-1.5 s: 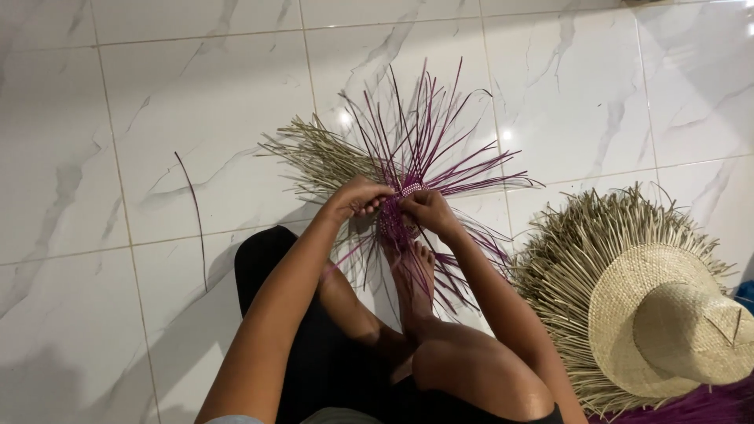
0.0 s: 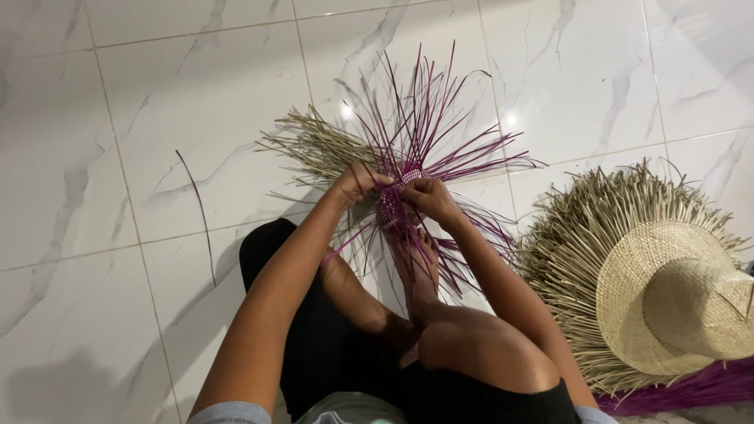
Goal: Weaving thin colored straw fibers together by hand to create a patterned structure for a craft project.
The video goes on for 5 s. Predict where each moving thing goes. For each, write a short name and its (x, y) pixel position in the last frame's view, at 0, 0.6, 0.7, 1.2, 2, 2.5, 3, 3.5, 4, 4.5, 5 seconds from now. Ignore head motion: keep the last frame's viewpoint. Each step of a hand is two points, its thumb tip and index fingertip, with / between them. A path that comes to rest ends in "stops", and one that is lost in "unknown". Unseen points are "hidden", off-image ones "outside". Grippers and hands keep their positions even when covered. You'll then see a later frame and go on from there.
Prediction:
right hand: (399, 194)/(403, 202) (399, 195)/(403, 203) (398, 195)/(402, 203) (398, 195)/(402, 202) (400, 187)/(396, 173) (400, 184)/(407, 178) (403, 179)/(411, 179) (404, 184)/(411, 178) (405, 169)/(403, 163) (389, 192)/(392, 181) (392, 181)/(398, 178)

